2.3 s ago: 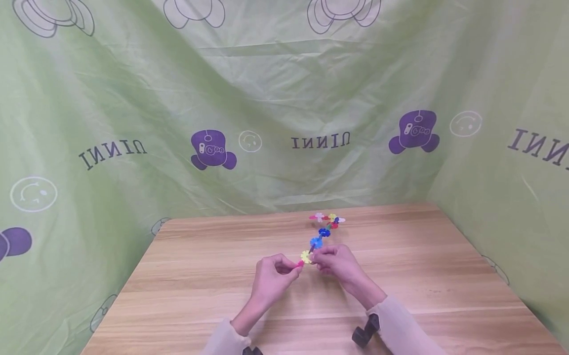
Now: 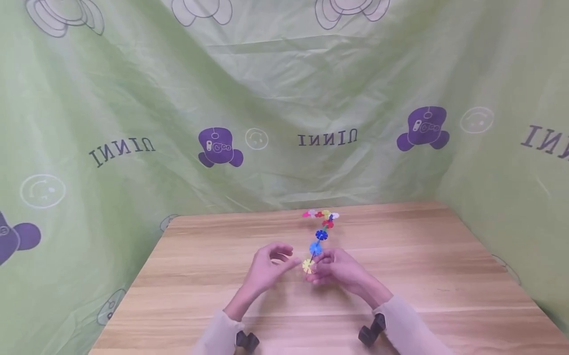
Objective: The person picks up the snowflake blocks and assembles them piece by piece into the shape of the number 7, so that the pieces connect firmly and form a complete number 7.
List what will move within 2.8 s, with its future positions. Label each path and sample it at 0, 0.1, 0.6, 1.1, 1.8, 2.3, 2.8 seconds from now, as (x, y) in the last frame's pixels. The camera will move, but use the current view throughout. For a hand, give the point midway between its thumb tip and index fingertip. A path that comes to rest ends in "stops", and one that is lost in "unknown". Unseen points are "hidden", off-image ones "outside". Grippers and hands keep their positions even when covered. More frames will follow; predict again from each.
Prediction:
colorful snowflake block number 7: (321, 235) (318, 237) (309, 251) (306, 259) (307, 264) stops
left hand: (296, 257) (291, 250) (273, 238) stops
right hand: (312, 269) (311, 272) (310, 289) (313, 297) (321, 296) (312, 270) (315, 268)

